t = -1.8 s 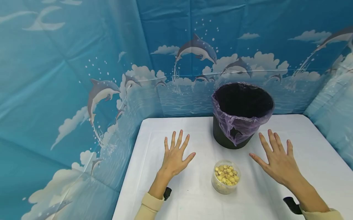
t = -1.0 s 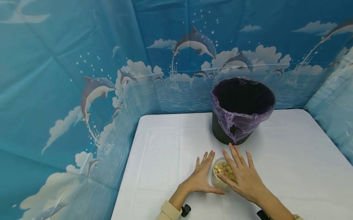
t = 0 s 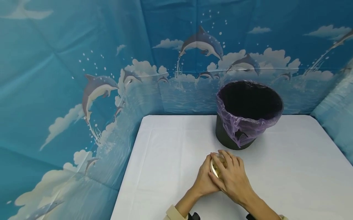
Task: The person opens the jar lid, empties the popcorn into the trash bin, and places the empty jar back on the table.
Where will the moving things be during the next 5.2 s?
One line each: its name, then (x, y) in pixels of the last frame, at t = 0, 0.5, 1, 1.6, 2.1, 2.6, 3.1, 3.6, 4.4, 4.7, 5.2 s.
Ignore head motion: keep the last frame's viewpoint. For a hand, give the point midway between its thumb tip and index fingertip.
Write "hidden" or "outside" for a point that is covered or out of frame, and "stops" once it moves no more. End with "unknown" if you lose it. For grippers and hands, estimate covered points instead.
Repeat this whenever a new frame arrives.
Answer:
clear plastic jar: (219, 171) (204, 176) (204, 157) (200, 167) (198, 176) (203, 161) (202, 161) (199, 164) (182, 168) (181, 170) (182, 171)
clear round jar lid: (222, 166) (207, 169) (207, 149) (201, 160) (201, 170) (207, 154) (206, 154) (201, 158) (236, 169) (252, 174) (266, 177)
yellow popcorn: (219, 168) (205, 171) (205, 151) (200, 161) (200, 173) (202, 155) (202, 156) (200, 161) (182, 164) (181, 167) (182, 168)
left hand: (228, 168) (218, 171) (214, 150) (211, 159) (210, 168) (214, 156) (213, 158) (211, 162) (190, 163) (190, 166) (190, 168)
right hand: (216, 163) (203, 171) (201, 144) (194, 161) (195, 171) (201, 145) (201, 149) (196, 157) (228, 173) (245, 172) (260, 172)

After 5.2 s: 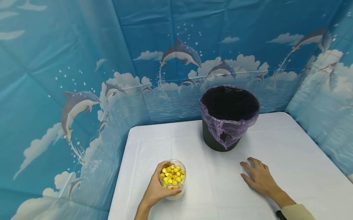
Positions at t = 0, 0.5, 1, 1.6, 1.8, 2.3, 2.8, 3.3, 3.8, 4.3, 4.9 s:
clear plastic jar: (173, 178) (174, 179) (173, 181) (171, 179) (168, 162) (181, 109) (194, 93) (197, 86) (199, 84) (202, 83) (202, 83)
yellow popcorn: (173, 175) (174, 176) (173, 178) (171, 176) (168, 159) (182, 107) (194, 94) (196, 87) (195, 81) (195, 77) (210, 100)
left hand: (181, 174) (182, 175) (181, 176) (178, 173) (177, 157) (189, 107) (203, 92) (211, 88) (213, 87) (216, 84) (218, 84)
right hand: (246, 169) (252, 152) (268, 97) (250, 96) stops

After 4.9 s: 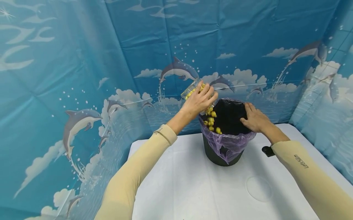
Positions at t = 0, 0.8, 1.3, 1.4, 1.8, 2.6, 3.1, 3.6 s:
clear plastic jar: (199, 97) (203, 93) (207, 94) (207, 93) (206, 94) (201, 101) (196, 110) (183, 158)
yellow popcorn: (207, 112) (215, 113) hidden hidden hidden hidden hidden hidden
left hand: (215, 97) (222, 93) (224, 95) (225, 95) (223, 97) (216, 102) (203, 111) (192, 156)

